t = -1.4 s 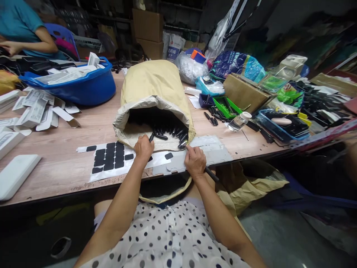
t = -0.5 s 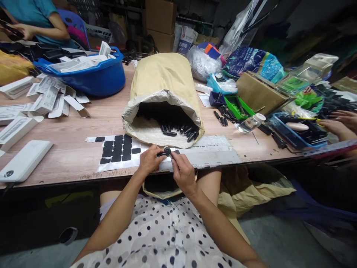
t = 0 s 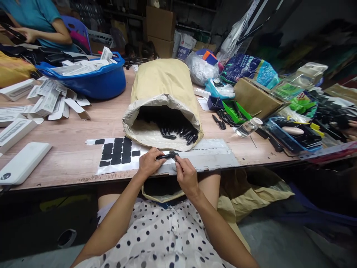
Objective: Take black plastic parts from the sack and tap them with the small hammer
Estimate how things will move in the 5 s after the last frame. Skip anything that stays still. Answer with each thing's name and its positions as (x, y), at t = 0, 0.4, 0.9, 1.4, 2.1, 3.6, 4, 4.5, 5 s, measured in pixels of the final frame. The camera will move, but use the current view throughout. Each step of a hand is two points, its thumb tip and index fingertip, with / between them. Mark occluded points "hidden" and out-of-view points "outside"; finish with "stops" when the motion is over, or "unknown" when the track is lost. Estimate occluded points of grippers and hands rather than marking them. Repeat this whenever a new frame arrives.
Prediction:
small hammer with black handle: (184, 170) (212, 161) (213, 165) (213, 165) (212, 166) (182, 175) (187, 172) (218, 162) (218, 165)
black plastic part: (165, 156) (166, 156) (173, 184) hidden hidden hidden hidden hidden hidden
black plastic part: hidden hidden hidden hidden (171, 139) (163, 158) (164, 158) (167, 157) hidden
left hand: (163, 158)/(165, 156) (164, 159)/(164, 157) (167, 185)/(168, 186) unknown
right hand: (179, 161)/(173, 154) (208, 152)/(206, 146) (206, 153)/(204, 147) (205, 153)/(204, 147) (205, 153)/(203, 147) (178, 169)/(171, 159) (185, 166)/(180, 156) (214, 156)/(214, 151) (212, 156)/(212, 151)

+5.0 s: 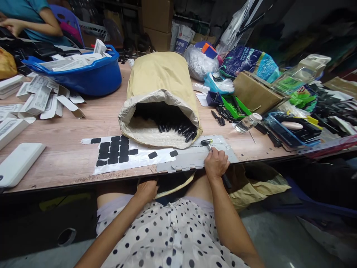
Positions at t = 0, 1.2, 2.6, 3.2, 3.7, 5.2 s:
small hammer with black handle: (216, 162) (215, 163) (187, 174) (211, 161) (215, 160) (203, 163)
left hand: (157, 186)/(159, 187) (161, 161)/(162, 160) (163, 162)/(165, 160) (165, 167)/(167, 165) (155, 188)/(157, 187) (160, 158)/(163, 155)
right hand: (211, 153)/(211, 148) (211, 156)/(211, 151) (180, 168)/(172, 158) (208, 153)/(205, 149) (207, 152)/(205, 147) (198, 156)/(194, 151)

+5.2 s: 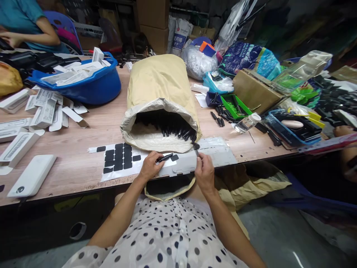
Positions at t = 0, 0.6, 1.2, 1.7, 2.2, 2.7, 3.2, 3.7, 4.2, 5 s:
small hammer with black handle: (203, 165) (186, 174) (204, 162) (215, 161) (216, 162) (216, 161) (217, 162) (216, 160) (187, 174) (195, 167)
black plastic part: (165, 158) (163, 159) (166, 157) (171, 168) hidden hidden hidden hidden hidden hidden
black plastic part: hidden hidden hidden hidden hidden (166, 133) (161, 133) (165, 161) stops
left hand: (162, 161)/(164, 158) (164, 161)/(166, 158) (163, 161)/(166, 158) (168, 171)/(170, 168) (158, 192)/(159, 193) (167, 134)/(168, 136) (161, 138)/(161, 136) (166, 163)/(166, 161) stops
right hand: (198, 158)/(194, 154) (178, 167)/(169, 158) (201, 155)/(197, 147) (209, 152)/(207, 146) (209, 152)/(207, 146) (210, 152)/(207, 147) (210, 153)/(208, 147) (212, 153)/(212, 145) (180, 167)/(172, 159) (190, 161)/(184, 153)

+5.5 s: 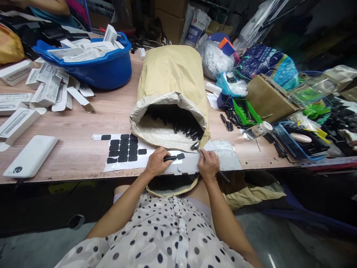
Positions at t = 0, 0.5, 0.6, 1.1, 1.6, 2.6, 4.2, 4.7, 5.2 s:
small hammer with black handle: (210, 163) (210, 163) (210, 163) (209, 163) (209, 162) (190, 172) (205, 163) stops
black plastic part: hidden hidden hidden hidden (173, 141) (168, 155) hidden hidden hidden
left hand: (170, 160)/(170, 159) (163, 187)/(164, 188) (161, 188)/(162, 190) (175, 127)/(174, 130) (170, 143)/(171, 142) (168, 156)/(170, 155) (161, 189)/(164, 187) unknown
right hand: (203, 155)/(199, 150) (201, 154)/(199, 150) (201, 154)/(198, 150) (201, 155)/(198, 150) (201, 155)/(197, 150) (181, 161)/(175, 155) (196, 154)/(193, 149) (195, 156)/(192, 150) (196, 158)/(192, 153)

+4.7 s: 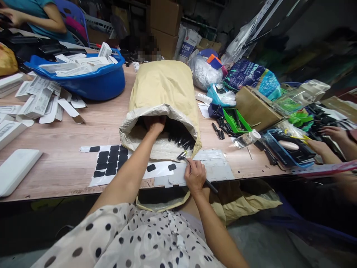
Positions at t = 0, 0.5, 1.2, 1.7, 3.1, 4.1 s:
thin black cable: hidden hidden hidden outside (42, 250) (63, 229)
right hand: (189, 164)/(186, 159) (189, 167)/(186, 162) (189, 164)/(186, 159) (190, 164)/(187, 159) (81, 241)/(56, 245) (102, 220)/(91, 222)

